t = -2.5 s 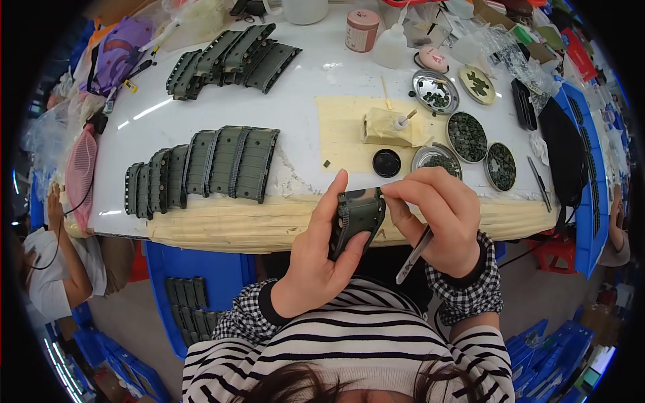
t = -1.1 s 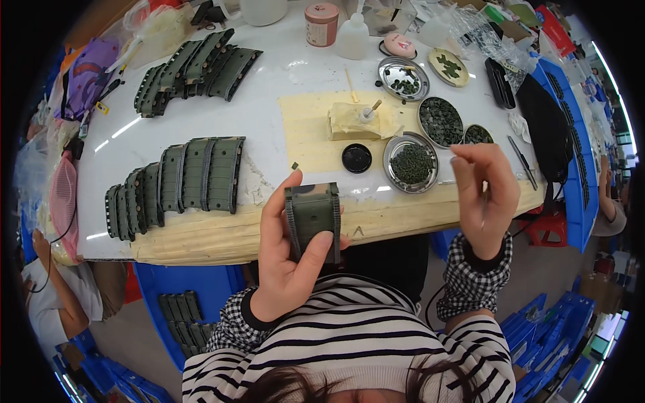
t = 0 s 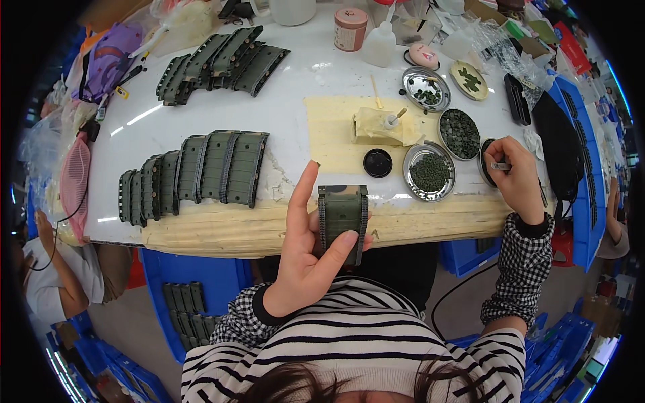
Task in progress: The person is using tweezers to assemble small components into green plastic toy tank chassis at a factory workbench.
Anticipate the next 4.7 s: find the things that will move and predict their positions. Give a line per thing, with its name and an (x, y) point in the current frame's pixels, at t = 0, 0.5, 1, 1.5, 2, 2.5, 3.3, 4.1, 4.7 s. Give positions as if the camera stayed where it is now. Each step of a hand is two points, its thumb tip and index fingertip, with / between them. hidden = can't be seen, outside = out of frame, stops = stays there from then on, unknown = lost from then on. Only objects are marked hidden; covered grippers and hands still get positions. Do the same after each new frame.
green camouflage toy tank chassis: (343, 223) (345, 210) (328, 198) (262, 194) (271, 198) (298, 196) (325, 214) (337, 221) (340, 215)
metal tweezers: (501, 166) (471, 232) (392, 254) (354, 247) (388, 232) (415, 227) (403, 269) (383, 264) (388, 267)
small dark green plastic piece: hidden (424, 207) (394, 204) (364, 202) (335, 200) hidden hidden hidden hidden
small dark green plastic piece: hidden hidden hidden hidden hidden (347, 209) (362, 203) (338, 194) hidden
left hand: (348, 234)/(311, 166) (357, 225)/(371, 214) (344, 205)/(351, 202) (269, 196)/(283, 187) (289, 202)/(296, 197) (342, 218)/(337, 194) (333, 219)/(315, 167) (342, 231)/(322, 169) (339, 229)/(324, 167)
right hand: (493, 166)/(496, 157) (430, 205)/(438, 195) (363, 211)/(367, 200) (354, 218)/(352, 205) (356, 193)/(349, 182) (354, 213)/(362, 192) (371, 213)/(372, 195) (361, 212)/(353, 188) (354, 217)/(351, 190)

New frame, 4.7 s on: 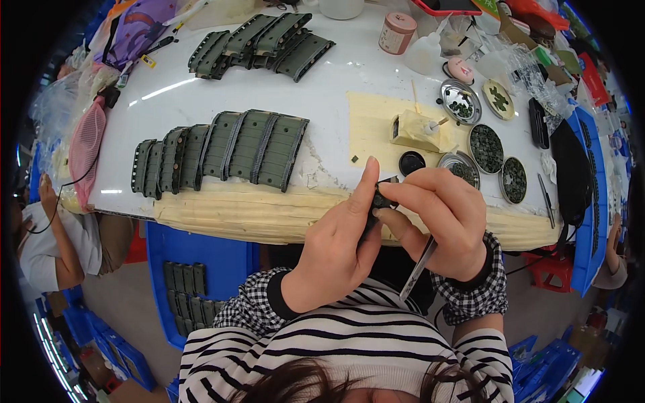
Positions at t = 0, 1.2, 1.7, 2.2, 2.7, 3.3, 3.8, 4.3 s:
green camouflage toy tank chassis: (375, 210) (368, 211) (362, 216) (366, 219) (367, 223) (362, 210) (363, 215) (365, 223)
metal tweezers: (420, 264) (439, 264) (442, 265) (413, 275) (398, 280) (498, 174) (503, 171) (489, 203)
thin glue applicator stick: (440, 122) (440, 122) (440, 122) (440, 122) (440, 122) (440, 122) (456, 123) (400, 180)
left hand: (369, 224)/(369, 161) (371, 228)/(357, 162) (313, 197)/(373, 179) (330, 196)/(384, 191) (339, 201)/(390, 190) (346, 180)/(385, 180) (344, 176)/(392, 178) (350, 183)/(401, 183)
right hand: (391, 213)/(395, 186) (396, 216)/(406, 188) (393, 224)/(403, 180) (377, 234)/(367, 195) (398, 239)/(368, 202) (469, 142)/(475, 122) (470, 129)/(474, 118) (442, 166)/(438, 162)

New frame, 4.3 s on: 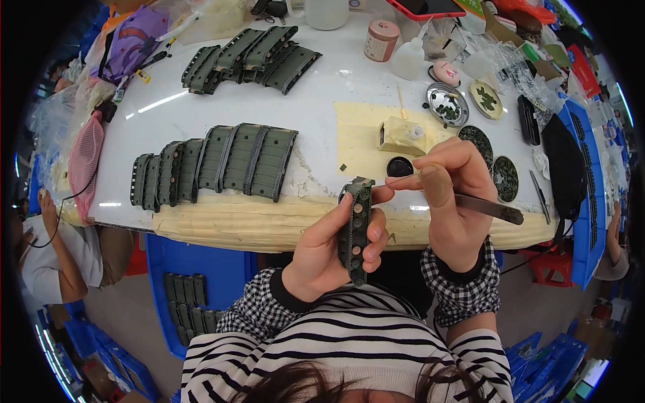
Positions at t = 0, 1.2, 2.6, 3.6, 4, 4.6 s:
green camouflage toy tank chassis: (355, 229) (361, 208) (349, 209) (362, 212) (355, 219) (364, 235)
metal tweezers: (474, 204) (485, 171) (445, 156) (443, 253) (439, 253) (405, 278)
thin glue applicator stick: (383, 185) (441, 127) (423, 131) stops
left hand: (339, 191)/(389, 188) (360, 216)/(352, 162) (362, 221)/(336, 159) (327, 214)/(370, 191) (313, 191)/(372, 185) (338, 198)/(390, 208)
right hand: (424, 170)/(421, 166) (460, 128)/(461, 126) (432, 129)/(436, 124) (396, 211)/(399, 185) (387, 226)/(395, 180) (377, 244)/(364, 204)

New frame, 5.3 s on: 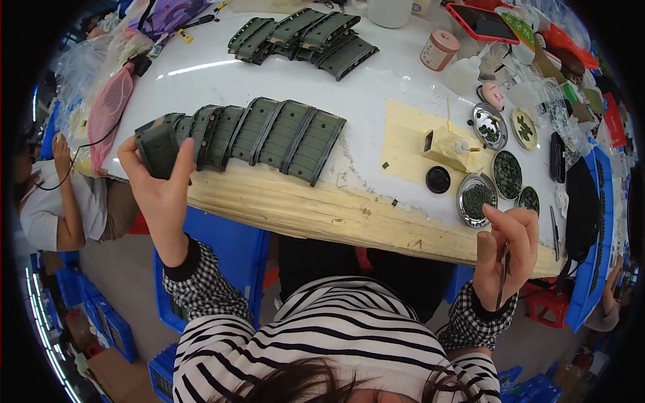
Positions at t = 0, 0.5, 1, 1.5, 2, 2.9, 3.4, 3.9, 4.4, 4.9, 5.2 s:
green camouflage toy tank chassis: (159, 147) (154, 125) (158, 130) hidden hidden (166, 131) stops
green camouflage toy tank chassis: (294, 26) (294, 26) (294, 26) (294, 26) outside (379, 203) (389, 208) (391, 206) (416, 224) stops
metal tweezers: (503, 270) (492, 267) (494, 269) (490, 268) (497, 278) (513, 221) (509, 206) (510, 204) (472, 267) (490, 245) (484, 241)
left hand: (186, 143)/(151, 134) (161, 126)/(149, 116) (165, 124)/(152, 114) (233, 46)/(221, 28) (266, 18)/outside (384, 211)/(393, 184) (397, 213)/(393, 169) (393, 207)/(404, 185) (412, 198)/(425, 219) (405, 197)/(413, 227) (402, 195)/(409, 226)
right hand: (471, 230)/(488, 207) (459, 228)/(471, 207) (464, 232)/(476, 209) (461, 235)/(473, 211) (474, 246)/(484, 224) (488, 208)/(485, 202) (491, 190)/(485, 185) (492, 188)/(484, 184) (426, 265)/(437, 229) (454, 242)/(447, 223) (448, 234)/(440, 219)

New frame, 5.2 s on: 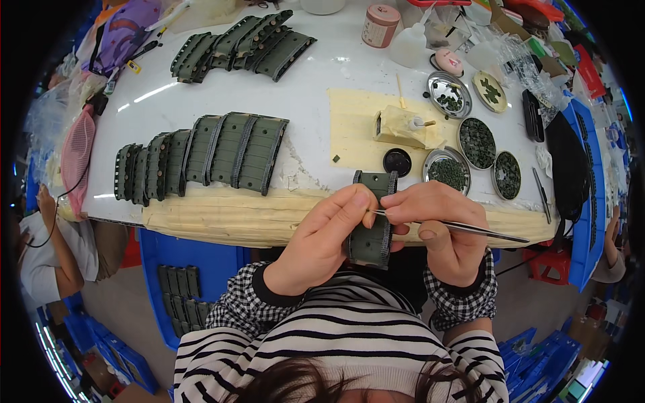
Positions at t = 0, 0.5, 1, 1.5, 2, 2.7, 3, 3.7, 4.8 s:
green camouflage toy tank chassis: (372, 220) (371, 219) (370, 218) (321, 198) (318, 195) (326, 191) (326, 190) (326, 189) (326, 195)
metal tweezers: (450, 226) (447, 225) (454, 220) (450, 181) (459, 186) (446, 221) (446, 221) (440, 232) (432, 248)
left hand: (353, 190)/(367, 221) (352, 189)/(369, 219) (353, 192)/(373, 178) (324, 200)/(328, 156) (321, 198)/(316, 154) (322, 184)/(322, 157) (323, 185)/(326, 156) (324, 182)/(324, 155) (321, 190)/(328, 158)
right hand: (408, 223)/(396, 210) (406, 224)/(393, 210) (427, 210)/(406, 203) (418, 168)/(412, 163) (430, 170)/(421, 166) (409, 217)/(393, 203) (406, 218)/(392, 201) (396, 224)/(389, 207) (387, 252)/(385, 220)

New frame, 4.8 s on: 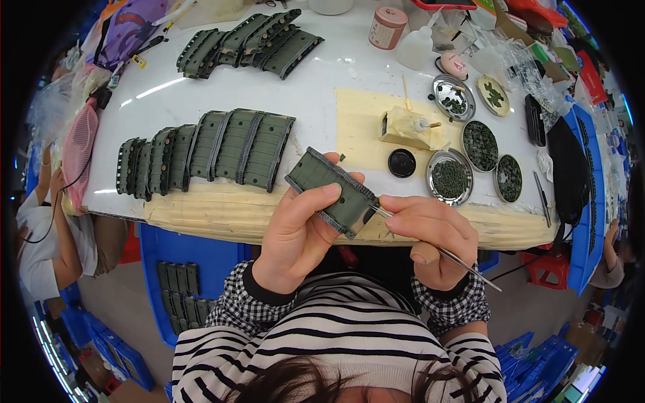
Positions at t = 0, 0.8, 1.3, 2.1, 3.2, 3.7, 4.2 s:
green camouflage toy tank chassis: (332, 192) (330, 192) (330, 194) (327, 200) (382, 228) (372, 220) (372, 221)
metal tweezers: (436, 247) (432, 250) (425, 258) (493, 195) (453, 204) (420, 286) (417, 284)
left hand: (327, 188)/(334, 156) (326, 186)/(329, 155) (322, 192)/(329, 155) (321, 196)/(332, 160) (365, 196)/(378, 225) (357, 190)/(368, 218) (358, 190)/(369, 219)
right hand: (391, 251)/(391, 219) (392, 239)/(385, 218) (386, 254)/(385, 225) (470, 175)/(462, 169) (426, 202)/(400, 209) (381, 265)/(383, 232) (371, 275)/(381, 235)

